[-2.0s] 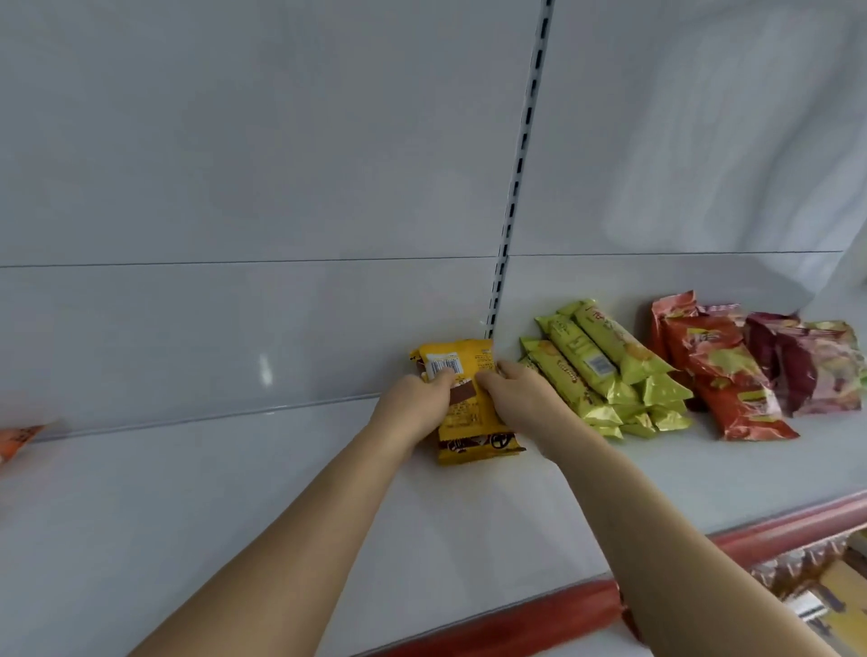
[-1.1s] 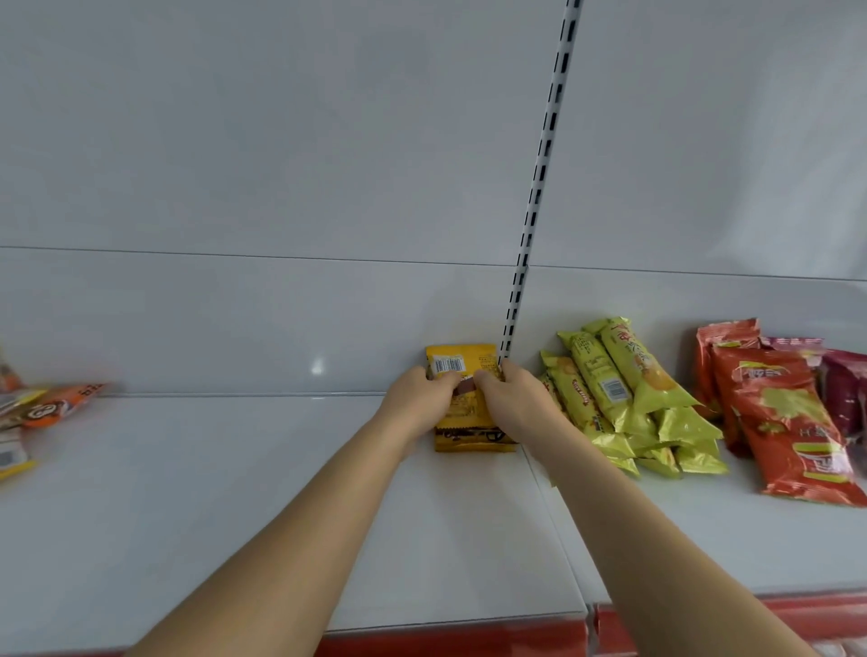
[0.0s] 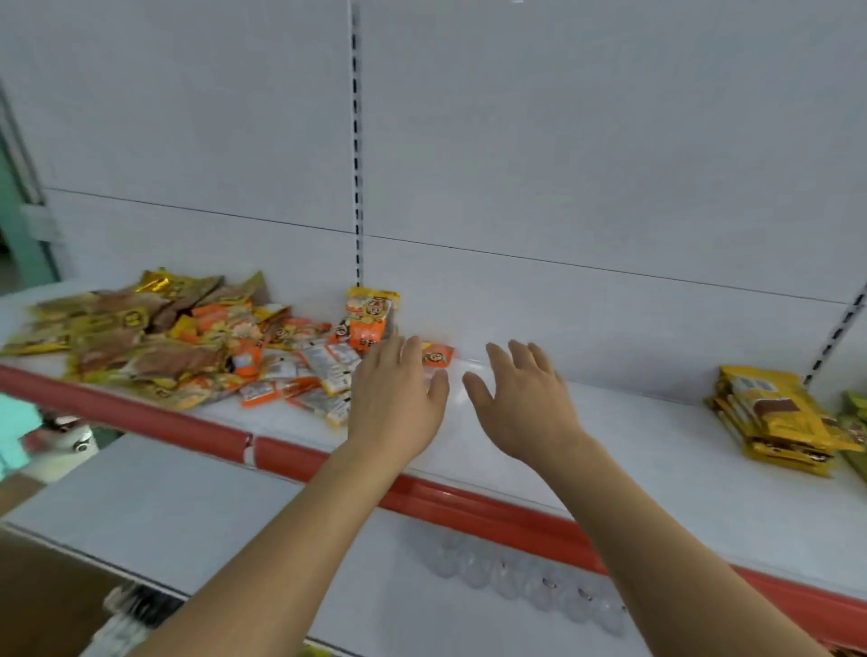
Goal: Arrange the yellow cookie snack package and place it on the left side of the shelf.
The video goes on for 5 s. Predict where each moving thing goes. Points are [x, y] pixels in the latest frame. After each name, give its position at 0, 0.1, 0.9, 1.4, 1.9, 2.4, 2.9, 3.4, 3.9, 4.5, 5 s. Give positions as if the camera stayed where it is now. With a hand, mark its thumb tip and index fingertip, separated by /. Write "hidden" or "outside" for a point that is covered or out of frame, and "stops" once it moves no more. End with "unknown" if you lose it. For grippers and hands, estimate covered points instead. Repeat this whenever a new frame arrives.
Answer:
bunch of yellow cookie packs: hidden hidden hidden [260, 304] [221, 269] [181, 265] [186, 292] [133, 288] [53, 275] [28, 289] [13, 281]
left hand: [437, 369]/[413, 341] [386, 366]/[362, 337] [210, 319]/[225, 303] [214, 324]/[227, 321] [195, 252]/[203, 246] [171, 253]/[172, 270] [177, 285]/[176, 286] [132, 287]/[133, 282] [50, 269]/[57, 272] [20, 282]/[29, 287] [9, 271]/[12, 270]
right hand: [471, 370]/[493, 338] [420, 365]/[442, 334] [261, 314]/[271, 311] [259, 313]/[282, 313] [248, 251]/[241, 245] [268, 293]/[280, 285] [282, 295]/[290, 295] [177, 309]/[193, 283] [130, 285]/[146, 279] [27, 295]/[71, 310] outside/[35, 278]

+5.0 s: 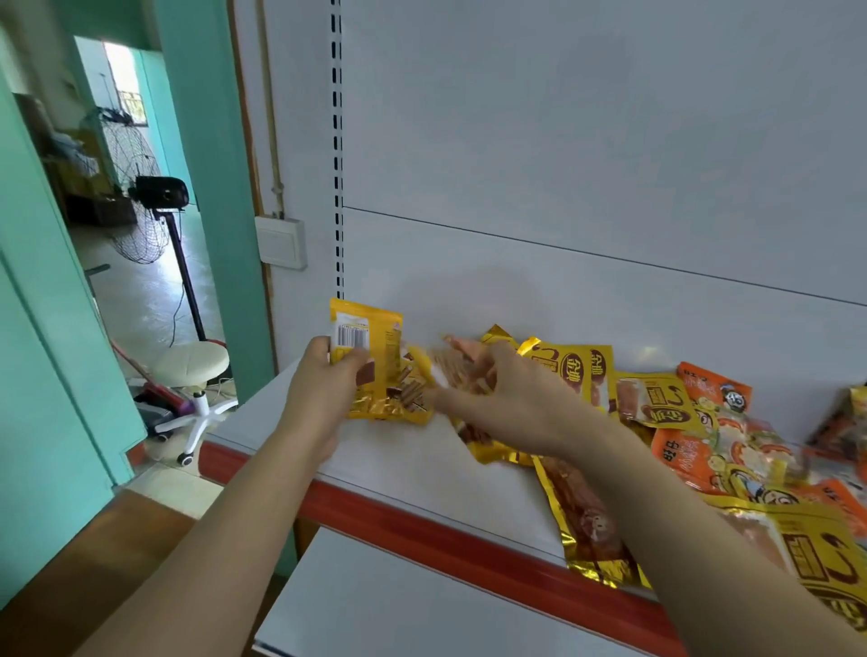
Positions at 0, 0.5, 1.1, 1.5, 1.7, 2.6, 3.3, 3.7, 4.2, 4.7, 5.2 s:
bunch of yellow cookie packs: [366, 359] [365, 370] [336, 368] [341, 367] [367, 362] [394, 374] [407, 379] [390, 374] [411, 375] [428, 381] [509, 408]
yellow meat jerky pack: [786, 555] [786, 555] [786, 555] [786, 555] [786, 555] [786, 555] [786, 555] [786, 555] [786, 555] [786, 555] [718, 513]
left hand: [361, 344]/[361, 341] [365, 318]/[369, 336] [339, 353]/[313, 324] [344, 331]/[335, 328] [369, 326]/[371, 332] [393, 359]/[385, 340] [406, 366]/[392, 348] [390, 362]/[361, 332] [413, 328]/[389, 319] [431, 365]/[405, 329] [517, 389]/[489, 348]
right hand: [428, 390]/[470, 378] [413, 382]/[400, 371] [410, 402]/[410, 393] [394, 372]/[380, 353] [383, 401]/[373, 379] [481, 393]/[506, 378] [484, 366]/[525, 355] [484, 357]/[517, 319] [450, 359]/[466, 338] [503, 378]/[502, 364] [526, 489]/[557, 443]

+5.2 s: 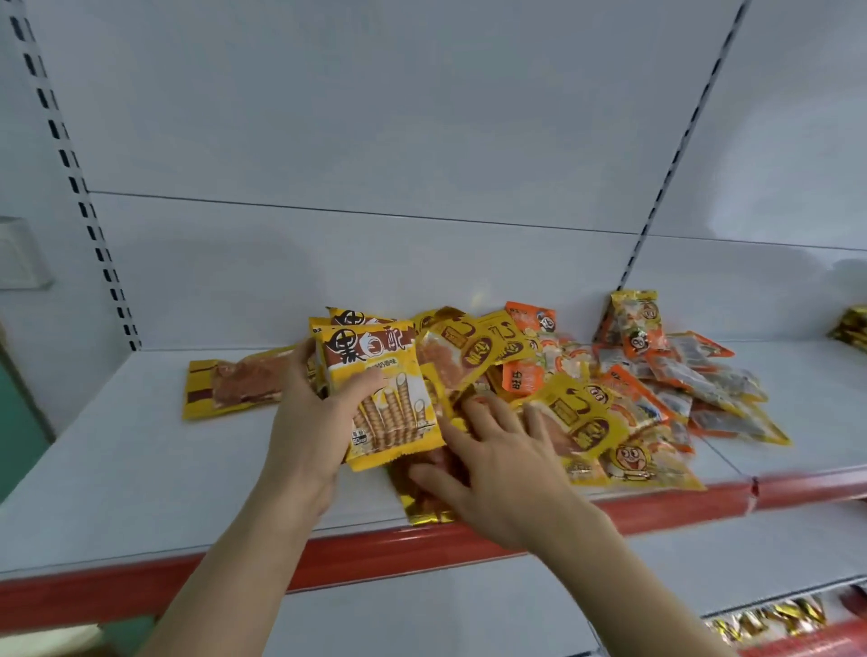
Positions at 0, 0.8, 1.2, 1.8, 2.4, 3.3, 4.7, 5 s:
bunch of yellow cookie packs: [379, 390] [417, 401] [434, 400] [413, 393] [419, 383] [607, 390] outside outside
yellow meat jerky pack: [562, 420] [652, 375] [571, 417] stops
left hand: [382, 369]/[342, 334] [447, 382]/[386, 344] [462, 380]/[397, 335] [431, 374]/[370, 330] [435, 360]/[369, 321] [671, 358]/[618, 330] outside outside
right hand: [416, 463]/[430, 407] [570, 391]/[554, 377] [518, 407]/[509, 378] [516, 413]/[471, 333] [548, 241]/[583, 204] [672, 319]/[668, 302] outside outside

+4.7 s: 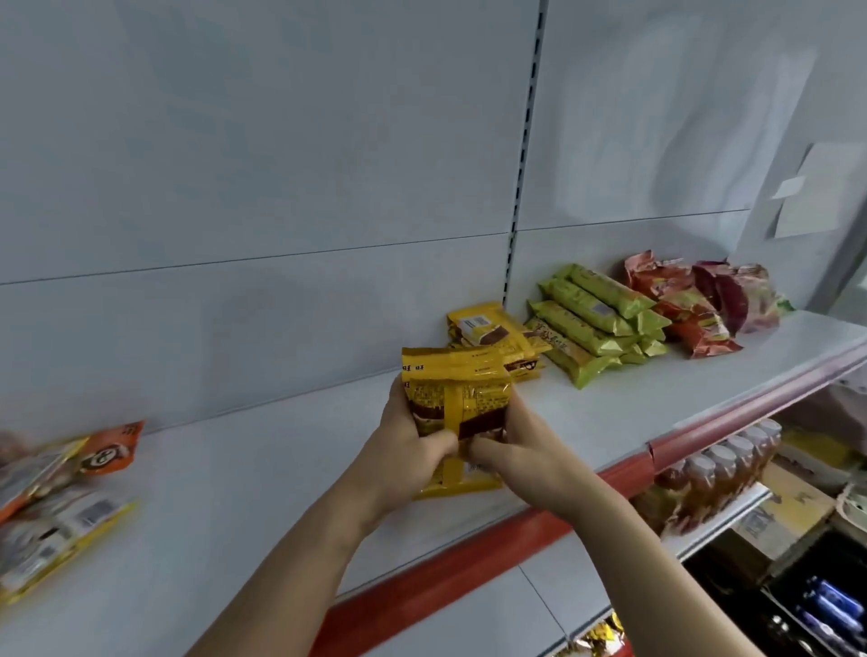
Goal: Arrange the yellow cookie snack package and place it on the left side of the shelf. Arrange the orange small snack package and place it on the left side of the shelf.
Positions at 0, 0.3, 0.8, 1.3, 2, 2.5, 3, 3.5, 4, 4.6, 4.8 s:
bunch of yellow cookie packs: [457, 417] [525, 394] [550, 395] stops
left hand: [451, 442]/[449, 381] [529, 380]/[517, 405] [551, 369]/[535, 416] [511, 368]/[448, 365] outside outside outside outside outside outside outside
right hand: [465, 449]/[460, 382] [546, 379]/[533, 390] [571, 373]/[568, 392] [556, 357]/[554, 321] outside/[127, 529] outside outside [38, 556]/[118, 491] outside outside outside

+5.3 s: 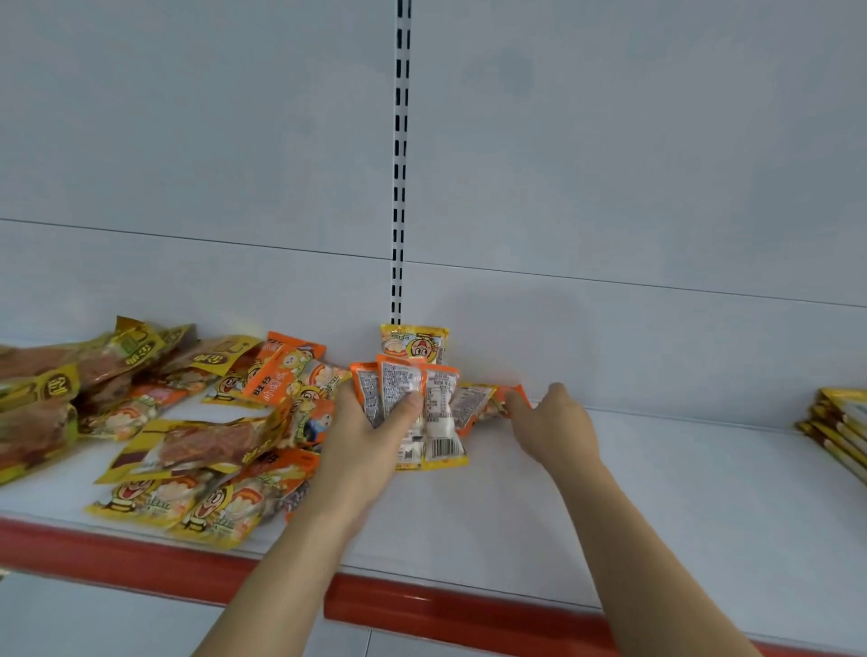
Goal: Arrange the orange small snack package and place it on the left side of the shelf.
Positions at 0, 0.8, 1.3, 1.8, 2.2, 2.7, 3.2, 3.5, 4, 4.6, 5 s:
bunch of small orange snack packs: [412, 413] [458, 419] [393, 417] [424, 435] [426, 444] [569, 447] [725, 438] [696, 425] [693, 427] [721, 432] [721, 432]
left hand: [414, 393]/[394, 372] [459, 374]/[433, 361] [395, 399]/[364, 376] [427, 418]/[392, 385] [431, 426]/[371, 378] [616, 425]/[553, 391] [781, 381]/[712, 395] [716, 391]/[682, 399] [742, 426]/[684, 397] [652, 405]/[598, 372] [455, 413]/[424, 382]
right hand: [514, 391]/[534, 407] [497, 379]/[495, 353] [447, 409]/[473, 401] [479, 406]/[499, 414] [542, 407]/[536, 407] [631, 475]/[626, 476] [809, 422]/[798, 400] [786, 409]/[764, 381] [768, 431]/[737, 411] [702, 410]/[692, 382] [519, 413]/[523, 378]

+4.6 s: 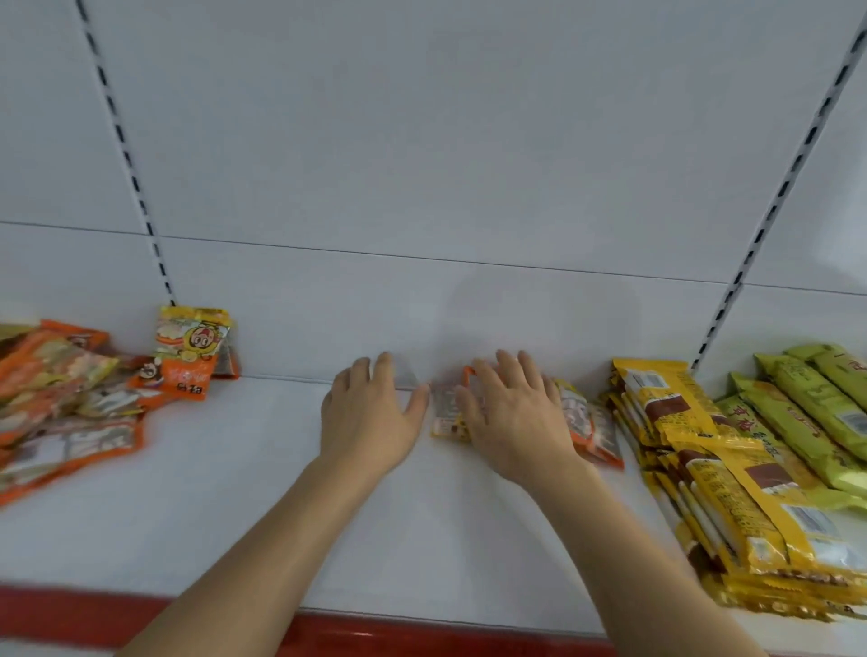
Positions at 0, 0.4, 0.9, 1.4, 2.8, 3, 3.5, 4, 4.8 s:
bunch of small orange snack packs: [190, 351] [190, 351] [191, 345] [100, 338] outside outside outside outside outside
small orange snack pack: hidden hidden hidden hidden [165, 370] [60, 341] outside outside hidden
small orange snack pack: hidden hidden hidden hidden [94, 437] [94, 437] [84, 434] [14, 389] outside
left hand: [421, 383]/[384, 351] [203, 400]/[180, 368] [147, 399]/[151, 358] [79, 316]/[56, 346] outside outside outside outside outside
right hand: [460, 385]/[473, 357] [262, 396]/[291, 359] [181, 360]/[209, 358] [217, 349]/[230, 330] [177, 353]/[181, 378] [77, 330]/[75, 351] [84, 414]/[161, 402] [73, 359]/[68, 321] [9, 403]/[53, 425]

